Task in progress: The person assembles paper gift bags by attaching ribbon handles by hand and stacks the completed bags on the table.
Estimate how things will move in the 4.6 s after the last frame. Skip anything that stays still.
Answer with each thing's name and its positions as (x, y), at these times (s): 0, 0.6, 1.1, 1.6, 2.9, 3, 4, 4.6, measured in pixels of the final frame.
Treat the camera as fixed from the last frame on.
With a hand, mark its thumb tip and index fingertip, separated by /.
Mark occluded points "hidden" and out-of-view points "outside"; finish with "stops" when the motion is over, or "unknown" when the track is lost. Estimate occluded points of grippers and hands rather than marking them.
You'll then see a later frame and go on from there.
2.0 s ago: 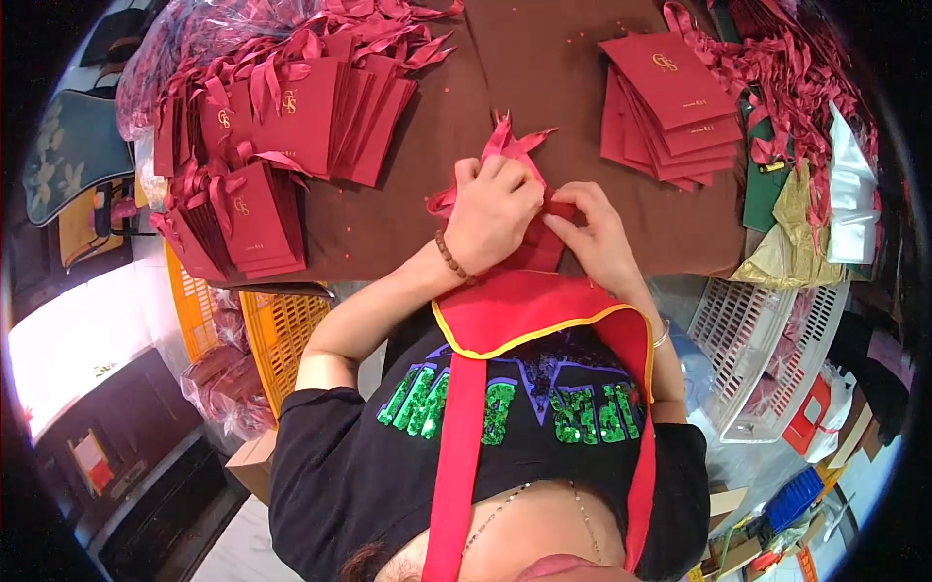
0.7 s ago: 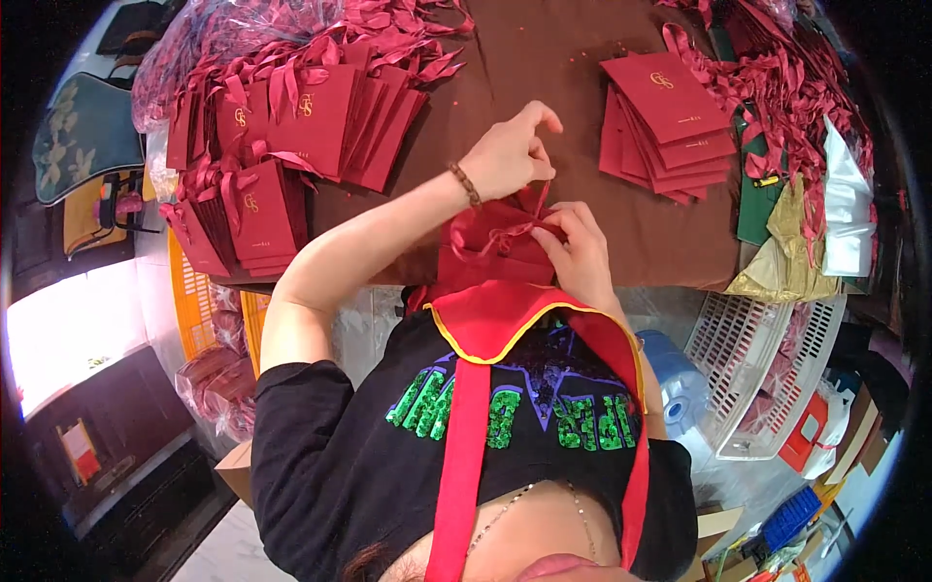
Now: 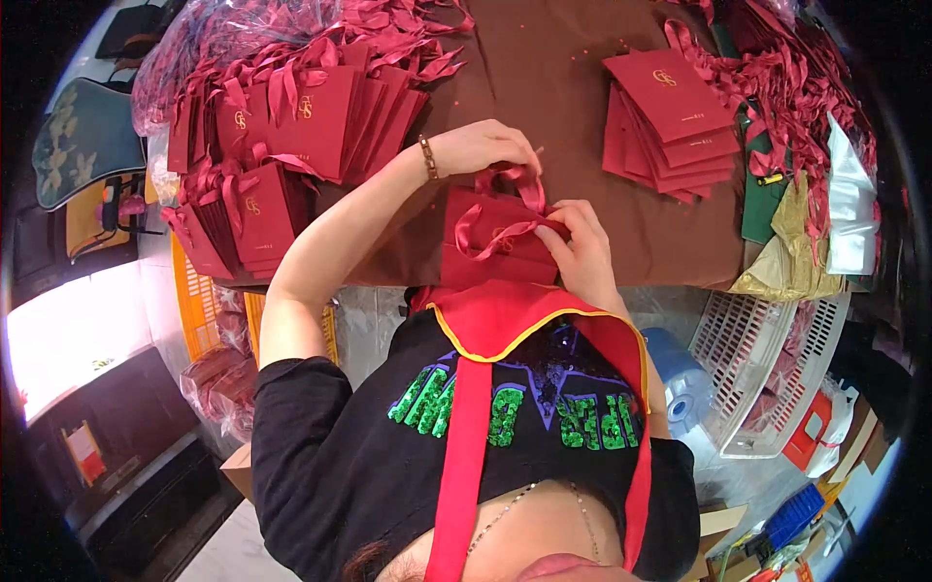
red paper gift bag with gold logo: (499, 244) (497, 248) (489, 251) (505, 245) (297, 107) (317, 81) stops
red paper gift bag with gold logo: (670, 93) (670, 93) (670, 93) (670, 93) (670, 93) (670, 93) (544, 175) (543, 209)
red satin ribbon: (499, 236) (495, 236) (515, 163) (512, 182) hidden hidden (321, 40) (321, 40)
left hand: (518, 160)/(530, 174) (496, 174)/(512, 161) (507, 108)/(515, 114) (486, 189)/(496, 167) (377, 44)/(355, 29) (398, 34)/(380, 18) (488, 36)/(472, 38) (472, 132)/(468, 120)
right hand: (542, 230)/(551, 221) (540, 228)/(549, 218) (532, 232)/(537, 221) (539, 220)/(552, 194) (621, 176)/(618, 164) (631, 179)/(628, 166) (542, 164)/(553, 120) (545, 196)/(559, 156)

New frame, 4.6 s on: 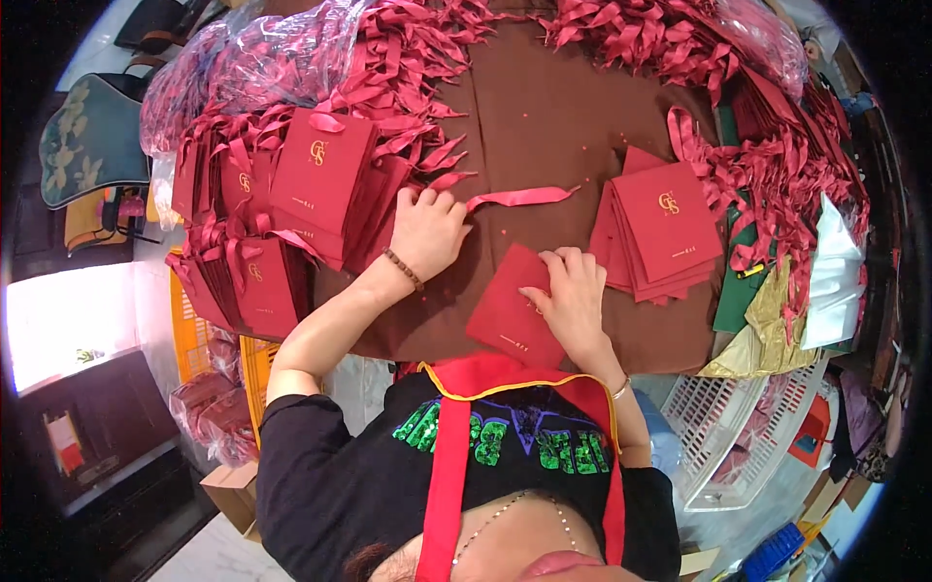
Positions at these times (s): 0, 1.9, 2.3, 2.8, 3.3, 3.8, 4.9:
red paper gift bag with gold logo: (524, 306) (534, 337) (535, 340) (503, 343) (500, 342) (520, 340) (502, 327)
red satin ribbon: (502, 198) (436, 227) (437, 236) (470, 301) (489, 319) (500, 304) (435, 297)
left hand: (465, 224)/(463, 211) (527, 285)/(528, 282) (534, 300)/(542, 286) (502, 308)/(503, 307) (529, 247)/(522, 244) (498, 280)/(499, 271) (395, 321)/(410, 295)
right hand: (529, 291)/(545, 255) (548, 289)/(541, 281) (547, 296)/(540, 282) (517, 324)/(521, 311) (516, 328)/(518, 315) (557, 321)/(568, 304) (538, 305)/(545, 299)

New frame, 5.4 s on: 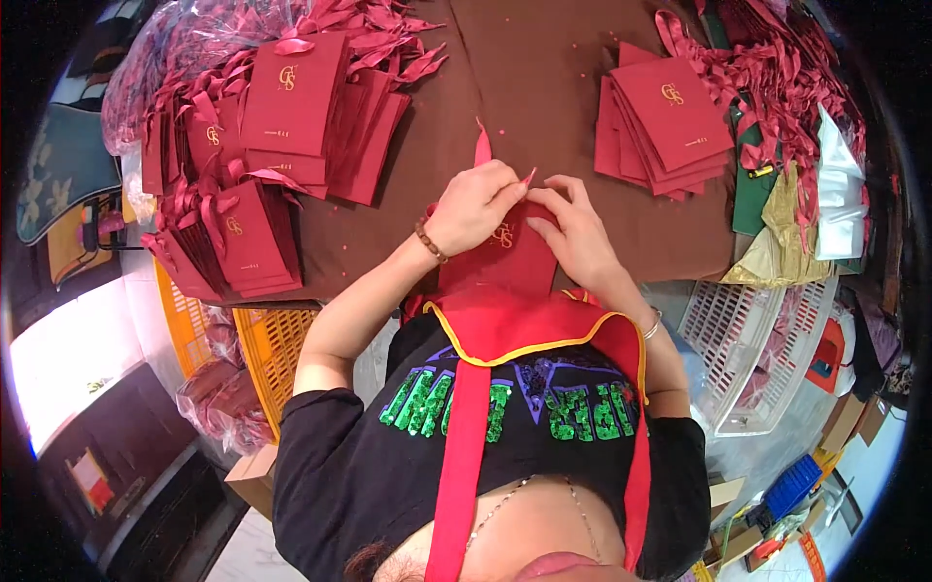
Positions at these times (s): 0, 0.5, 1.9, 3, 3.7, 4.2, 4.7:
red paper gift bag with gold logo: (499, 247) (503, 248) (520, 253) (494, 256) (486, 256) stops
red satin ribbon: (502, 175) (505, 162) (454, 228) (476, 269) (484, 261) (483, 264) (498, 226)
left hand: (519, 188)/(512, 189) (517, 178)/(523, 174) (535, 222)/(535, 216) (524, 213)/(516, 211) (505, 127)/(495, 135) (524, 181)/(528, 179) (497, 92)/(505, 78)
right hand: (534, 224)/(532, 197) (556, 224)/(559, 208) (553, 226)/(557, 217) (539, 234)/(544, 223) (528, 246)/(532, 229) stops

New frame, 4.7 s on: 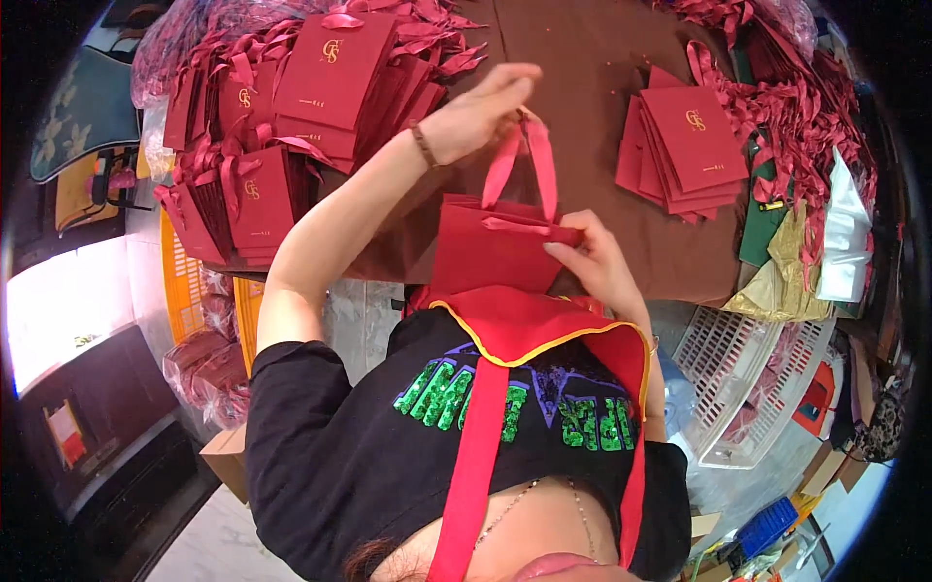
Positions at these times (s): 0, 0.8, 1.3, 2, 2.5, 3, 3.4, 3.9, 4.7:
red paper gift bag with gold logo: (498, 249) (537, 215) (534, 214) (516, 229) (516, 235) (518, 237) (522, 242) (494, 252) (509, 252)
red satin ribbon: (515, 226) (552, 146) (552, 143) (549, 133) (535, 141) (534, 143) (530, 143) (597, 210) (605, 202)
red satin ribbon: hidden hidden hidden (481, 100) (478, 112) (477, 113) (477, 115) (479, 114) (488, 214)
left hand: (532, 96)/(540, 85) (515, 151)/(514, 113) (472, 29)/(468, 26) (497, 166)/(497, 160) (503, 185)/(498, 181) (507, 181)/(496, 177) (516, 191)/(508, 187) (485, 203)/(486, 207) (503, 138)/(502, 130)
right hand: (547, 250)/(554, 231) (609, 214)/(619, 203) (561, 195)/(570, 171) (548, 180)/(548, 169) (528, 192)/(520, 177) (528, 196)/(521, 180) (529, 198)/(522, 178) (504, 224)/(516, 210) (516, 227)/(519, 207)

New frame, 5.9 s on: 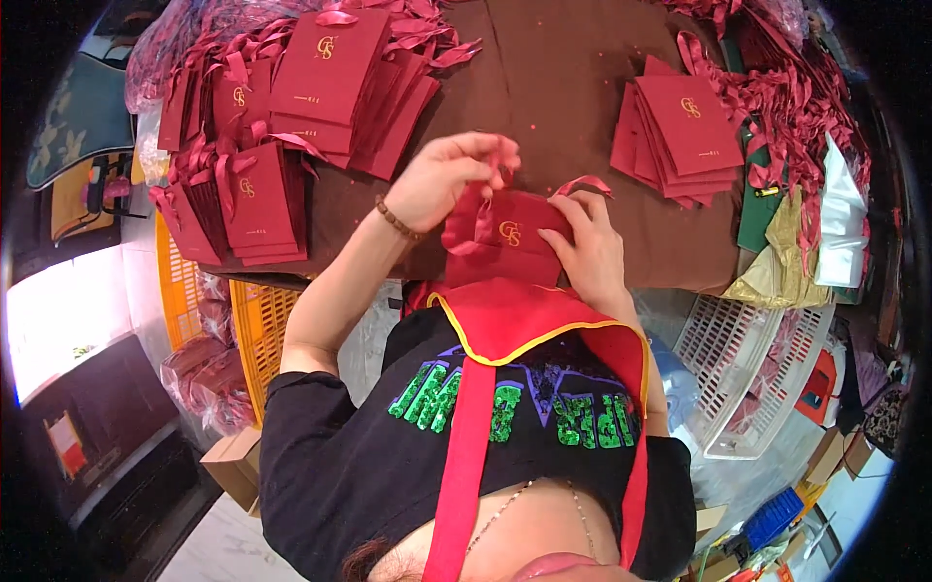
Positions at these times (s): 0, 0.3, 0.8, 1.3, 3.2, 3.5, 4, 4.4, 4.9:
red paper gift bag with gold logo: (505, 243) (517, 246) (535, 249) stops
red satin ribbon: (582, 183) (586, 196) (596, 198) (596, 204) (590, 198) (591, 196) (592, 201) (587, 200) (588, 208)
red satin ribbon: (466, 233) (491, 209) (458, 233) (468, 235) (460, 225) (456, 222) (461, 224) (458, 229) (451, 229)
left hand: (488, 167)/(510, 149) (526, 218)/(531, 207) (546, 220)/(540, 218) (548, 231)/(549, 228) (541, 225)/(544, 224) (544, 218)/(540, 220) (543, 230)/(546, 222) (543, 229)/(543, 221) (533, 227)/(538, 223)
right hand: (547, 230)/(555, 200) (562, 230)/(565, 211) (567, 230)/(565, 220) (571, 230)/(568, 229) (561, 227)/(561, 216) (559, 230)/(556, 219) (559, 234)/(560, 225) (556, 231)/(557, 218) (554, 236)/(551, 227)

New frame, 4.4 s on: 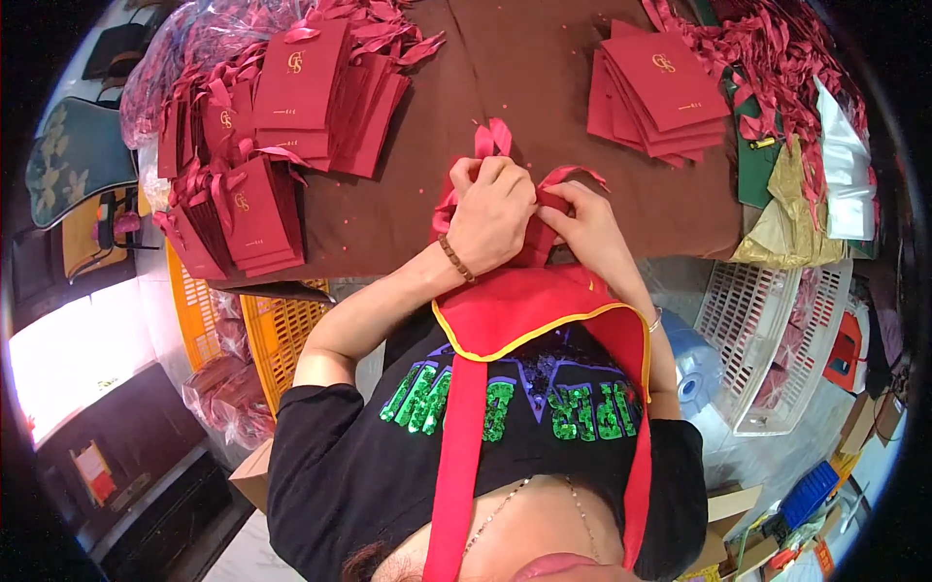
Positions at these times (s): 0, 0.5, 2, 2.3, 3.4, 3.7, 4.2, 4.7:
red paper gift bag with gold logo: (521, 233) (520, 226) (521, 229) (524, 228) (513, 224) (515, 233) (506, 238) (490, 245)
red satin ribbon: (571, 172) (572, 179) (572, 173) (573, 179) (569, 182) (568, 183) (559, 164) (548, 176)
red satin ribbon: (443, 215) (434, 215) (436, 205) (439, 203) (436, 212) (426, 222) (463, 250) (494, 271)
left hand: (529, 206)/(527, 197) (517, 204)/(521, 199) (518, 206)/(519, 205) (522, 210)/(526, 204) (520, 212)/(530, 198) (520, 213)/(522, 193) (525, 177)/(514, 181) (522, 127)/(522, 138)
right hand: (544, 207)/(544, 194) (542, 212)/(540, 204) (541, 214)/(533, 197) (540, 217)/(537, 198) (540, 223)/(540, 203) (541, 225)/(541, 208) (551, 215)/(547, 193) (539, 230)/(537, 215)

